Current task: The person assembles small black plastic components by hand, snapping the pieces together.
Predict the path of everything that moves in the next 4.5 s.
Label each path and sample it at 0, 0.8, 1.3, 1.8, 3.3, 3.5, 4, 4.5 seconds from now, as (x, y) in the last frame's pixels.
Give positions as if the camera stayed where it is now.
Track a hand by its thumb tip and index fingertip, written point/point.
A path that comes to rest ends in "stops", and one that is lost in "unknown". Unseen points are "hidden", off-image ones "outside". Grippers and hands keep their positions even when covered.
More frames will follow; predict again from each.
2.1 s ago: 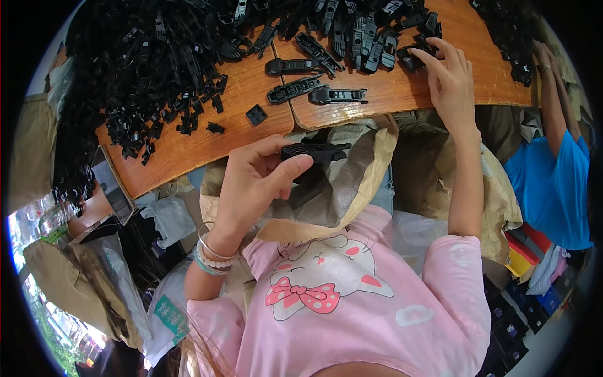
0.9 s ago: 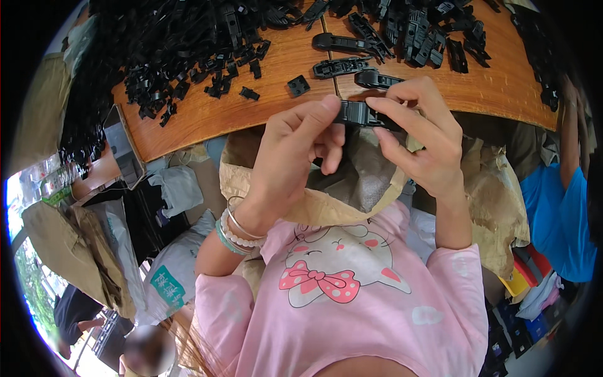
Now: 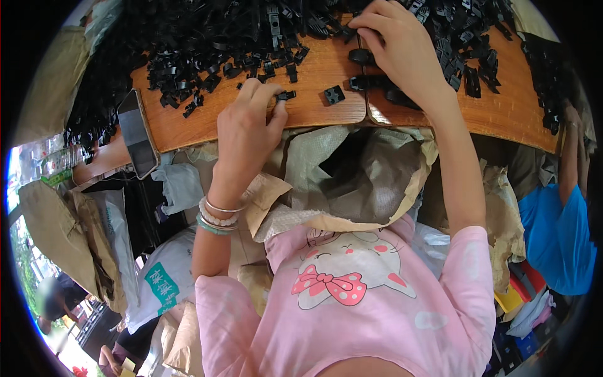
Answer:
small black plastic clip: (285, 95) (335, 93) (336, 95) (334, 93) hidden hidden hidden hidden
long black plastic buckle body: (350, 31) (422, 30) (364, 93) (354, 92) (394, 139) (393, 138) (388, 131) (381, 137)
black plastic buckle lever: (472, 82) (472, 82) (472, 82) (472, 82) (483, 79) (485, 79) (415, 135) (415, 147)
left hand: (280, 104)/(278, 92) (338, 106)/(334, 86) (337, 109)/(336, 89) (335, 104)/(339, 84) (383, 141)/(378, 139) (383, 139)/(375, 138) (376, 117)/(372, 143) (399, 148)/(395, 148)
right hand: (363, 33)/(353, 22) (434, 23)/(414, 5) (376, 102)/(365, 80) (367, 101)/(362, 83) (474, 86)/(477, 87) (476, 89)/(479, 87) (408, 150)/(422, 119) (399, 156)/(409, 133)

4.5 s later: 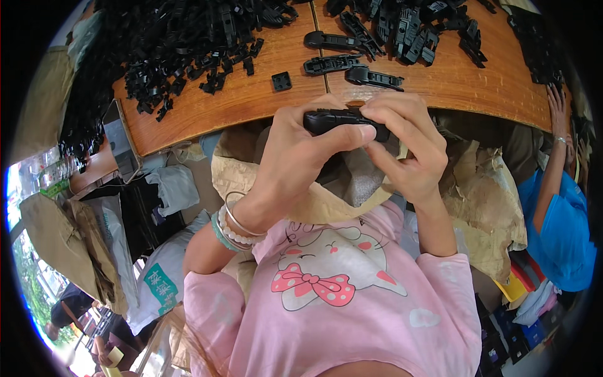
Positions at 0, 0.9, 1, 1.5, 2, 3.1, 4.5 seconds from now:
long black plastic buckle body: (374, 78) (362, 68) (357, 62) (371, 85) (357, 101) hidden hidden
long black plastic buckle body: (332, 64) (332, 64) (332, 64) (332, 64) (332, 64) (347, 50) (349, 126)
long black plastic buckle body: (330, 41) (330, 41) (330, 41) (330, 41) (330, 41) (330, 41) (316, 22)
black plastic buckle lever: hidden (431, 50) (444, 52) (390, 89) (394, 113) hidden hidden
black plastic buckle lever: hidden hidden (411, 50) (411, 50) (411, 50) (434, 54) hidden
left hand: (360, 131)/(358, 132) (360, 78)/(357, 60) (365, 77)/(355, 55) (365, 79)/(365, 67) (383, 107)/(381, 124) (329, 36)/(339, 57) (307, 31)/(295, 21)
right hand: (365, 140)/(369, 113) (438, 62)/(438, 51) (440, 66)/(446, 56) (395, 109)/(393, 77) (378, 129)/(380, 95) (433, 67)/(422, 36) (369, 132)/(369, 107)

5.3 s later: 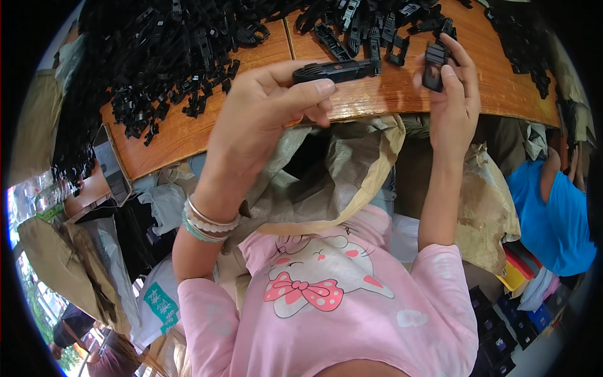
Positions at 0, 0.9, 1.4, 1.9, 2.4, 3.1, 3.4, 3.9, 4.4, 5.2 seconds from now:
long black plastic buckle body: (336, 72) (326, 100) (335, 145) hidden hidden hidden hidden hidden hidden hidden
long black plastic buckle body: (332, 43) (332, 43) (332, 43) (326, 38) (324, 94) (325, 117) (334, 155) hidden hidden hidden
black plastic buckle lever: (434, 66) (359, 110) (355, 145) hidden hidden hidden hidden hidden hidden hidden
black plastic buckle lever: (399, 50) (399, 50) (399, 50) (408, 56) (363, 93) (361, 125) (353, 154) hidden hidden hidden
long black plastic buckle body: (374, 47) (374, 47) (374, 47) (374, 47) (374, 47) (374, 47) (374, 47) (385, 59) (345, 80) (329, 84)
left hand: (329, 82)/(332, 87) (352, 115)/(350, 118) (306, 49)/(301, 41) (298, 46)/(304, 34) (305, 69)/(330, 106) (351, 121)/(347, 135) (286, 96)/(289, 103) (210, 93)/(209, 91) (213, 107)/(188, 92) (212, 124)/(206, 112)
right hand: (443, 64)/(442, 41) (347, 123)/(347, 93) (341, 155)/(337, 128) (413, 64)/(410, 55) (364, 112)/(372, 72) (345, 134)/(350, 104) (345, 168)/(341, 141) (393, 68)/(397, 45) (352, 85)/(342, 62) (340, 88)/(331, 67)

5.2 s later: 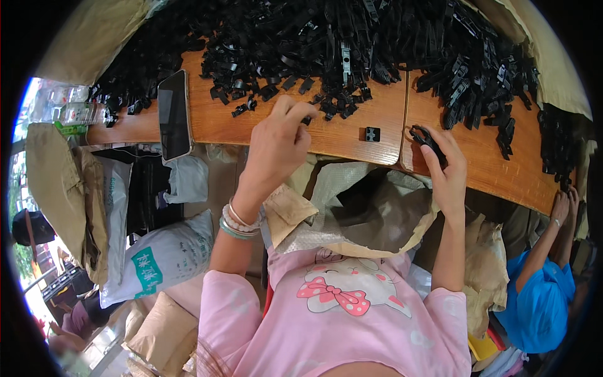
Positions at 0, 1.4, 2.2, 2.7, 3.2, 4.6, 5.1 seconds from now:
long black plastic buckle body: (429, 146) (391, 134) (404, 151) (411, 176) (419, 182) hidden hidden
small black plastic clip: (306, 120) (374, 141) hidden hidden hidden hidden hidden
left hand: (308, 127)/(310, 114) (373, 151)/(379, 131) (378, 161)/(376, 144) (404, 187)/(400, 196) (396, 191)/(393, 185) (378, 158)/(374, 143) (336, 124)/(332, 102)
right hand: (426, 148)/(425, 128) (404, 160)/(399, 129) (405, 169)/(403, 143) (405, 191)/(398, 169) (467, 124)/(470, 130) (473, 72)/(474, 59) (421, 73)/(436, 59)

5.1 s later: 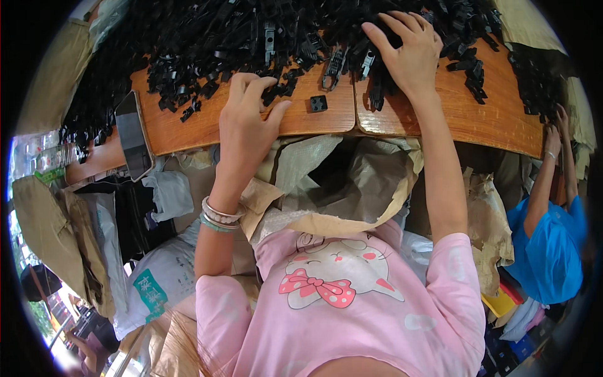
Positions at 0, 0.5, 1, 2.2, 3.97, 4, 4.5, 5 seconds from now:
small black plastic clip: (269, 95) (275, 107) (280, 107) (325, 115) hidden hidden hidden hidden
long black plastic buckle body: (377, 91) (369, 94) (408, 76) (345, 114) (429, 98) stops
small black plastic clip: hidden hidden hidden (280, 92) (284, 98) (285, 100) (283, 108) (321, 107)
long black plastic buckle body: hidden hidden hidden hidden (380, 60) (379, 60) (376, 97) (369, 97)
left hand: (285, 103)/(275, 82) (277, 116)/(267, 105) (283, 114)/(284, 100) (327, 127)/(327, 107) (289, 108)/(278, 89) (290, 109)/(279, 91) (286, 112)/(278, 105) (322, 118)/(323, 100)
right hand: (367, 32)/(381, 16) (382, 97)/(368, 87) (396, 84)/(395, 67) (355, 124)/(352, 107) (393, 72)/(382, 56) (385, 70)/(371, 53) (380, 119)/(381, 100) (369, 105)/(373, 88)

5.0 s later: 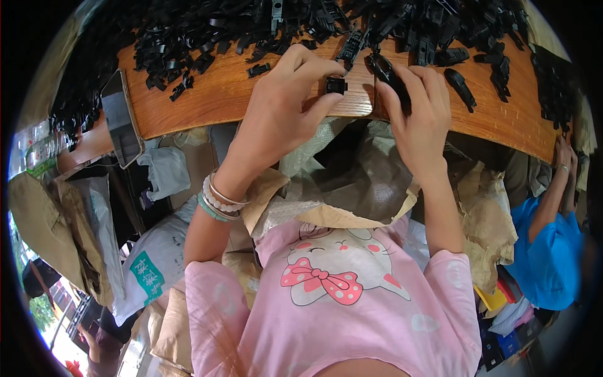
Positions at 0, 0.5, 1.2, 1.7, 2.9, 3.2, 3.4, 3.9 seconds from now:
long black plastic buckle body: (388, 78) (370, 91) (356, 84) (371, 123) (468, 84) stops
small black plastic clip: (302, 62) (302, 62) (302, 62) (302, 62) (329, 77) (325, 85) (348, 92) (350, 94)
long black plastic buckle body: (351, 49) (351, 49) (351, 49) (351, 49) (345, 37) (413, 40) (394, 100) (374, 98)
left hand: (335, 98)/(337, 77) (337, 102)/(343, 79) (332, 95)/(339, 72) (363, 123)/(363, 130) (329, 88)/(325, 73) (331, 97)/(324, 79) (347, 106)/(350, 81) (347, 108)/(351, 85)
right hand: (388, 87)/(395, 69) (378, 106)/(377, 80) (368, 98)/(368, 80) (378, 134)/(373, 107) (362, 39)/(347, 17) (430, 50)/(430, 12) (382, 108)/(377, 75) (377, 113)/(383, 96)

